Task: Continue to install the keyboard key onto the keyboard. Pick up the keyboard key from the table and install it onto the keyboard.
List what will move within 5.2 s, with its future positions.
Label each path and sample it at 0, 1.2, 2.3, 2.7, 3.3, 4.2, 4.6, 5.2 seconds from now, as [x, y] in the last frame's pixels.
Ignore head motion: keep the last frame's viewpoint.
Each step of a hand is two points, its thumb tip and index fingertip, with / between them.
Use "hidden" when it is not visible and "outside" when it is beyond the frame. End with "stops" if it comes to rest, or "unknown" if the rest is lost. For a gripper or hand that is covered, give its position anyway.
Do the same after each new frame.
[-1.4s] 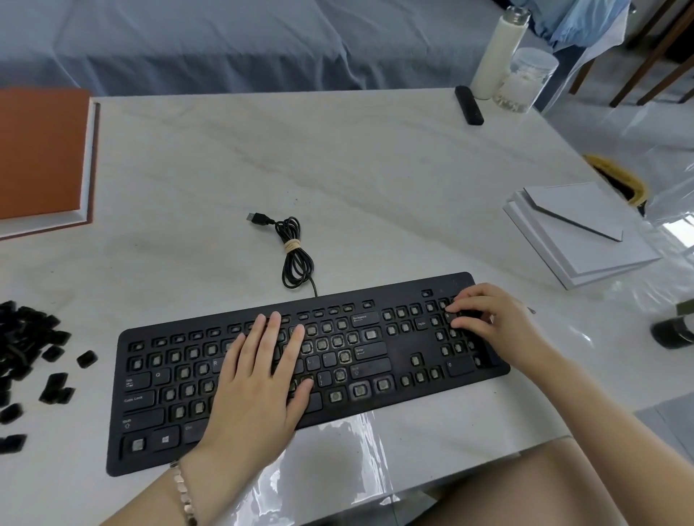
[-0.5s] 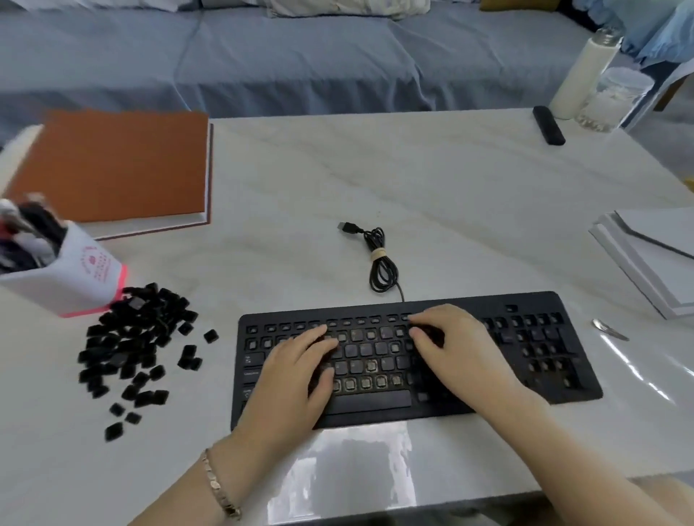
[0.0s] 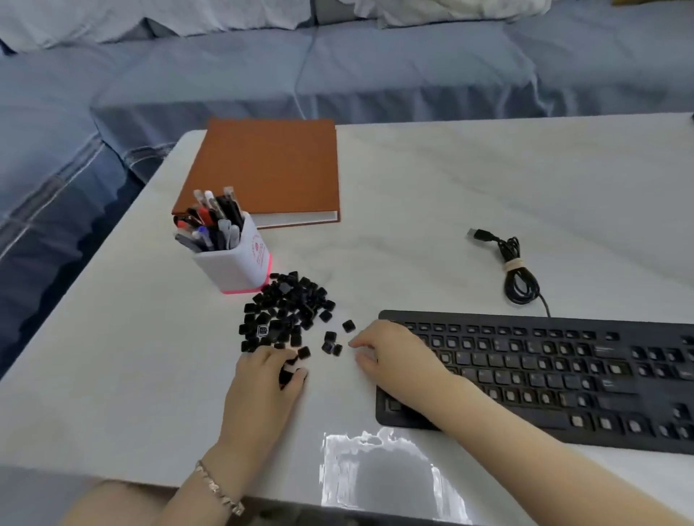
black keycap: [330, 337] [386, 320] [644, 378] outside outside outside outside outside
black keycap: [286, 375] [336, 331] [502, 375] [526, 386] [524, 385] [524, 382] [525, 382] [547, 358]
left hand: [302, 364]/[295, 347] [328, 323]/[341, 314] [505, 388]/[526, 372] [524, 398]/[552, 388] [524, 397]/[548, 383] [525, 395]/[546, 380] [525, 393]/[548, 380] [548, 361]/[551, 356]
right hand: [357, 343]/[345, 332] [398, 318]/[375, 310] [628, 388]/[624, 371] outside outside [691, 380]/[685, 358] [693, 378]/[692, 359] outside

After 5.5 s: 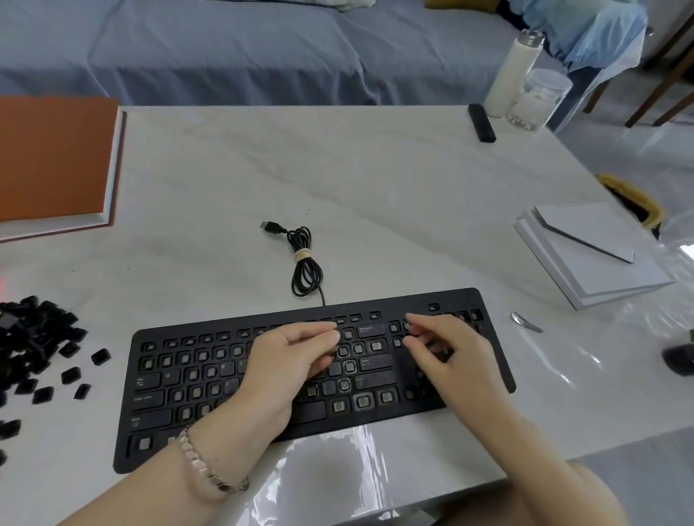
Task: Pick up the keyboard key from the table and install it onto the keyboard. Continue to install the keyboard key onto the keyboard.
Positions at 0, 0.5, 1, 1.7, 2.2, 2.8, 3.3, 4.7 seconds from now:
black keycap: [334, 350] [389, 346] [456, 308] [439, 318] [440, 316] [440, 318] hidden hidden
black keycap: [82, 392] [82, 392] [82, 392] [82, 392] [82, 392] [82, 392] hidden [20, 374]
left hand: [338, 335]/[339, 326] [383, 349]/[381, 342] [337, 346]/[333, 319] [327, 349]/[319, 318] [325, 349]/[314, 317] [326, 354]/[316, 320] [114, 412]/[113, 386] outside
right hand: [408, 338]/[401, 315] [385, 358]/[380, 340] [454, 315]/[449, 302] [440, 322]/[434, 308] [448, 337]/[444, 317] [441, 334]/[439, 325] [214, 350]/[214, 355] [42, 369]/[11, 364]

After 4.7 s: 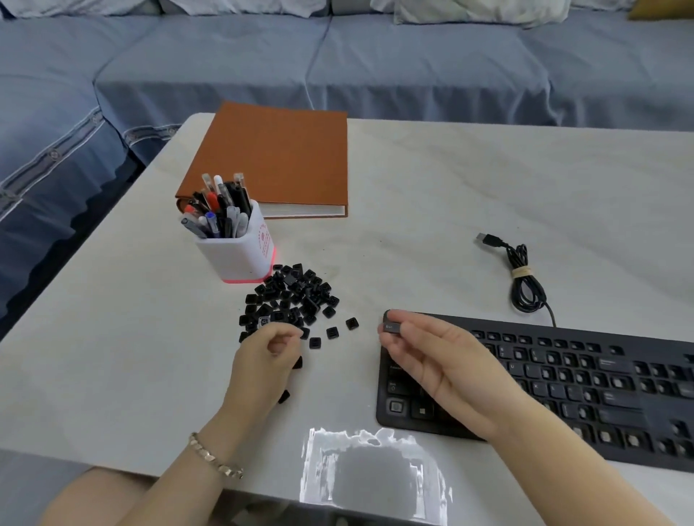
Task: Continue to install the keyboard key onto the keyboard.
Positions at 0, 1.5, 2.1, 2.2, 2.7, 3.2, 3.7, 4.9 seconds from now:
black keycap: [391, 326] [458, 340] [397, 320] stops
black keycap: [295, 334] [363, 363] [365, 364] [369, 363] [369, 363] [370, 362] [372, 350] [527, 338]
left hand: [295, 337]/[306, 335] [361, 367]/[366, 353] [374, 366]/[370, 352] [375, 366]/[374, 350] [373, 369]/[374, 353] [374, 367]/[373, 353] [377, 356]/[379, 340] [429, 361]/[386, 312]
right hand: [400, 326]/[384, 317] [450, 346]/[448, 331] [396, 319]/[393, 309] [397, 324]/[395, 315] [397, 321]/[393, 315] [395, 339]/[401, 314] [411, 354]/[410, 322] [527, 340]/[526, 337]

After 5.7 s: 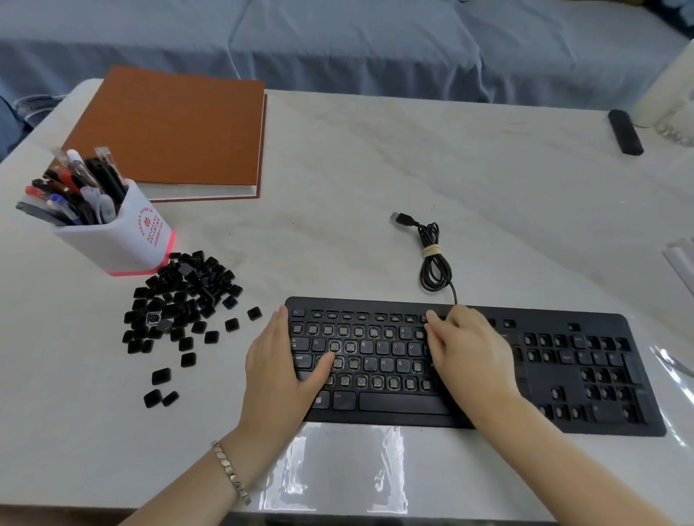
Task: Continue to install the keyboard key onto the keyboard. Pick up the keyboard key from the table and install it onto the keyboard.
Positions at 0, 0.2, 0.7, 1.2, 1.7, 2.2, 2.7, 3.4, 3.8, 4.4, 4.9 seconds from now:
black keycap: [189, 359] [189, 359] [189, 359] [192, 359] [201, 337] [250, 326] [277, 344] [334, 376] [407, 396] [436, 409] [478, 384]
black keycap: [232, 324] [232, 324] [232, 324] [232, 324] [236, 322] [287, 328] [343, 343] [437, 363] [479, 400] [474, 414] hidden
left hand: [332, 348]/[292, 304] [333, 347]/[291, 303] [310, 347]/[291, 307] [195, 377]/[194, 359] [193, 332]/[204, 328] [247, 332]/[256, 308] [280, 356]/[284, 324] [339, 384]/[342, 367] [404, 400]/[410, 388] [428, 404]/[428, 401] [391, 402]/[407, 379]
right hand: [432, 334]/[434, 332] [428, 338]/[433, 329] [406, 322]/[396, 303] [238, 329]/[222, 309] [232, 319]/[219, 311] [286, 331]/[272, 315] [335, 352]/[330, 327] [419, 368]/[422, 350] [444, 407]/[444, 381] [430, 424]/[427, 404] [476, 395]/[478, 374]

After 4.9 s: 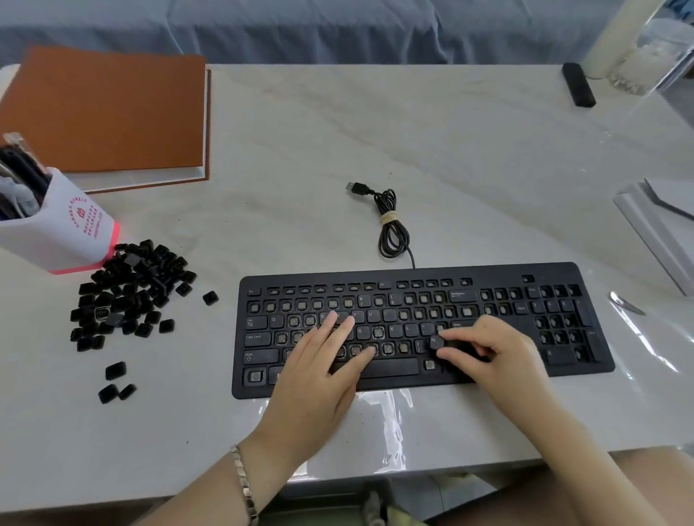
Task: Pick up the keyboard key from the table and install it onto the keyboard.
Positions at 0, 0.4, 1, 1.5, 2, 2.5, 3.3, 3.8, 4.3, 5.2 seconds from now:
black keycap: [436, 343] [387, 350] [375, 349] stops
left hand: [353, 370]/[368, 345] [353, 371]/[366, 347] [355, 367]/[362, 342] [368, 355]/[367, 346] [375, 355]/[373, 347] [378, 355]/[375, 346] [338, 342]/[327, 304] [336, 344]/[327, 305] [335, 344]/[327, 305] [303, 351]/[281, 300]
right hand: [436, 353]/[435, 332] [386, 354]/[384, 336] [374, 348]/[372, 333] [379, 359]/[374, 349] [387, 361]/[375, 348] [389, 363]/[377, 345] [398, 388]/[376, 353] [373, 358]/[358, 322] [405, 338]/[390, 314] [392, 349]/[396, 332]

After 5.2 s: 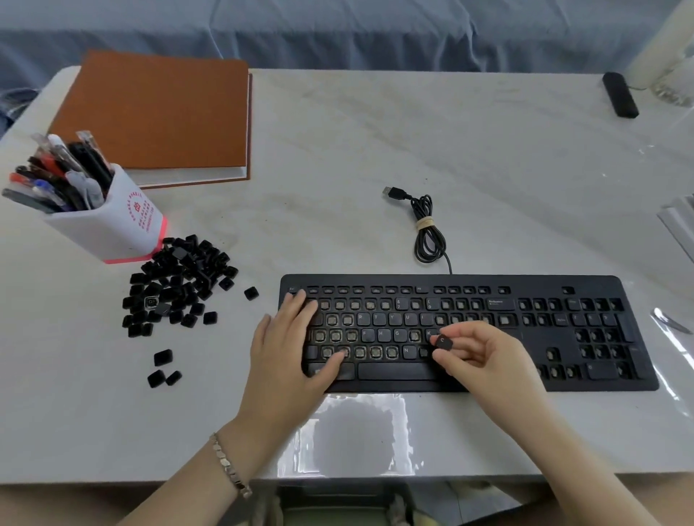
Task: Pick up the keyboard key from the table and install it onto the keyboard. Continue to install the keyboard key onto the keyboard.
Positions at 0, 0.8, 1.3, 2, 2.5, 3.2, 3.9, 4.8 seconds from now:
black keycap: [444, 343] [396, 350] [394, 352] [392, 352] [392, 352] hidden hidden hidden
black keycap: [209, 318] [209, 318] [209, 318] [209, 318] [209, 318] [213, 318] [216, 323] [313, 327]
black keycap: [252, 293] [252, 293] [252, 293] [252, 293] [252, 293] [252, 293] [246, 299] [363, 332]
left hand: [343, 350]/[321, 299] [326, 356]/[306, 305] [325, 357]/[306, 306] [325, 357]/[307, 306] [325, 357]/[307, 307] [222, 332]/[219, 308] [223, 320]/[218, 327] [317, 341]/[318, 306]
right hand: [430, 353]/[436, 336] [388, 360]/[387, 343] [387, 363]/[390, 343] [396, 368]/[385, 351] [398, 371]/[385, 356] [300, 311]/[289, 299] [246, 298]/[233, 292] [369, 349]/[351, 316]

